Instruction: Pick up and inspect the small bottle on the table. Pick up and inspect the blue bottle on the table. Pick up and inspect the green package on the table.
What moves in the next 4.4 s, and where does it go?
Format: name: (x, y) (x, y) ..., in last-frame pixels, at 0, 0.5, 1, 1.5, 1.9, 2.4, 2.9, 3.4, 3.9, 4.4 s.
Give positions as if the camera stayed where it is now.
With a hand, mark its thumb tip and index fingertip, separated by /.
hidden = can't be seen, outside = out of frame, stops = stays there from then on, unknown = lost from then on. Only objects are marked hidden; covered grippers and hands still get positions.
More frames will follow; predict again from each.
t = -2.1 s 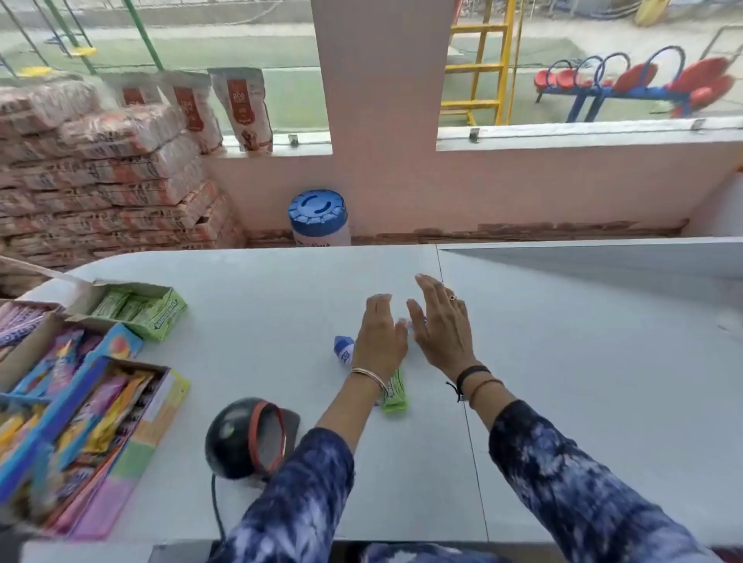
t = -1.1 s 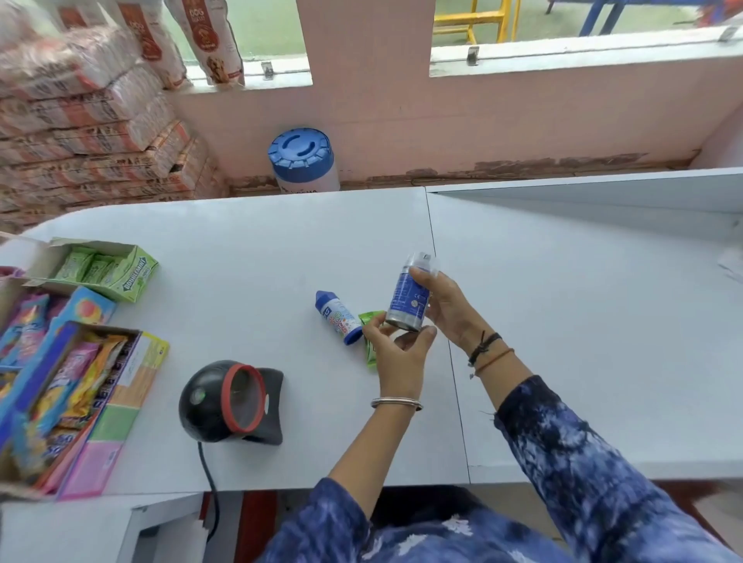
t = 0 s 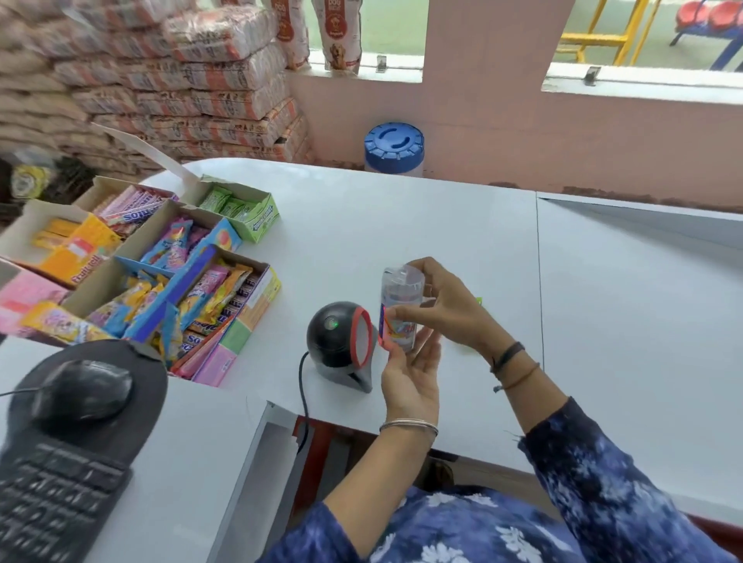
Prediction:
small white and silver bottle: (402, 303) (503, 251) stops
blue bottle with pointed cap: (437, 287) (435, 285) (455, 300) (459, 286) (391, 316) (517, 293) stops
small green packet: (479, 325) (479, 325) (479, 325) (479, 325) (479, 325) (474, 317) (448, 315) (491, 296) (460, 318) (407, 345)
left hand: (395, 336)/(415, 322) (463, 298)/(425, 291) (441, 304)/(458, 306) (467, 323)/(449, 305) (389, 339)/(396, 323) (497, 340)/(464, 310) (446, 329)/(452, 323) (486, 305)/(482, 298) (447, 317)/(460, 310) (399, 343)/(412, 330)
right hand: (390, 311)/(401, 277) (487, 256)/(516, 236) (465, 275)/(449, 279) (469, 267)/(462, 259) (378, 310)/(400, 283) (502, 292)/(532, 278) (463, 327)/(475, 326) (497, 306)/(499, 295) (467, 323)/(472, 320) (410, 362)/(419, 351)

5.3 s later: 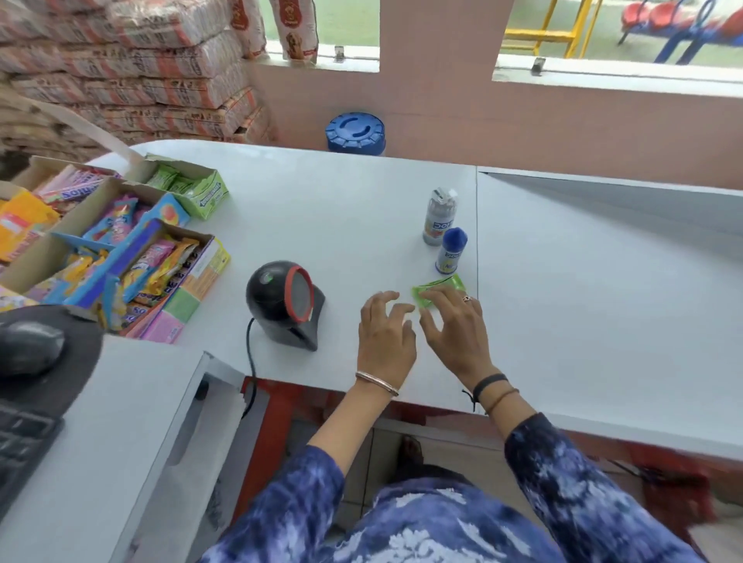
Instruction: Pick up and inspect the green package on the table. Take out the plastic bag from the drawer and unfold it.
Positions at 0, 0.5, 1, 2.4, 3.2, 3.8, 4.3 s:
white plastic bag with red logo: hidden hidden hidden (381, 12) (390, 154) (416, 115) (441, 91)
left hand: (404, 325)/(409, 314) outside/(169, 537) outside/(128, 555) outside (367, 175)/(362, 166) (368, 152)/(355, 110) (409, 109)/(398, 113)
right hand: (427, 312)/(423, 298) (210, 531)/(196, 514) (193, 530)/(171, 526) outside/(439, 4) (397, 142)/(405, 134) (482, 57)/(463, 54) (424, 146)/(433, 130)

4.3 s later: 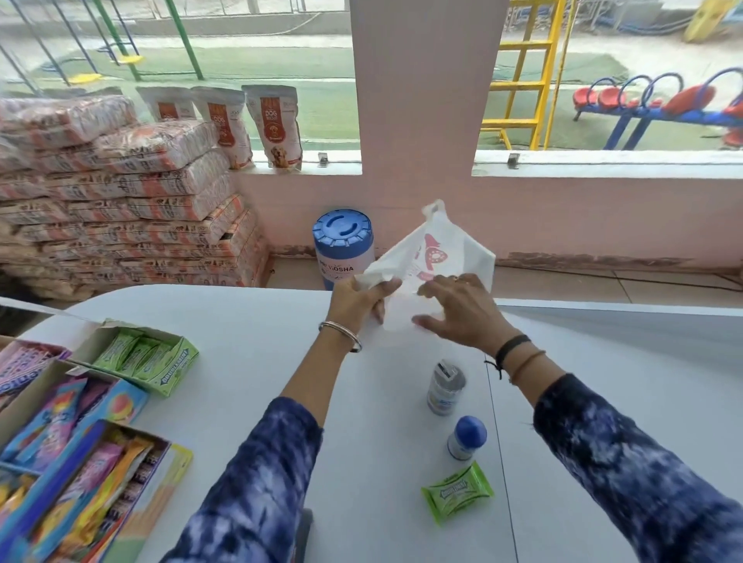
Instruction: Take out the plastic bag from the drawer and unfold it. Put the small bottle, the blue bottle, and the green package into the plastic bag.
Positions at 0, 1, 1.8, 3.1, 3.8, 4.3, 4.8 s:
small white and silver bottle: (445, 388) (435, 314) (419, 327) (419, 327) (419, 327) hidden hidden
blue bottle with pointed cap: (466, 438) (466, 438) (462, 442) (383, 337) (383, 337) hidden hidden
small green packet: (457, 491) (457, 491) (457, 491) (445, 484) (384, 360) hidden hidden
white plastic bag with red logo: (432, 261) (401, 320) (414, 339) (418, 349) (403, 341) (404, 293) (411, 254)
left hand: (398, 286)/(385, 296) (385, 318)/(393, 315) (372, 326)/(377, 327) (369, 338)/(370, 335) (368, 342)/(371, 340) (378, 236)/(386, 241) (370, 134)/(368, 153)
right hand: (418, 315)/(425, 292) (434, 327)/(451, 296) (458, 440)/(471, 423) (450, 480)/(454, 462) (444, 349)/(460, 339) (437, 243)/(451, 249) (440, 154)/(483, 129)

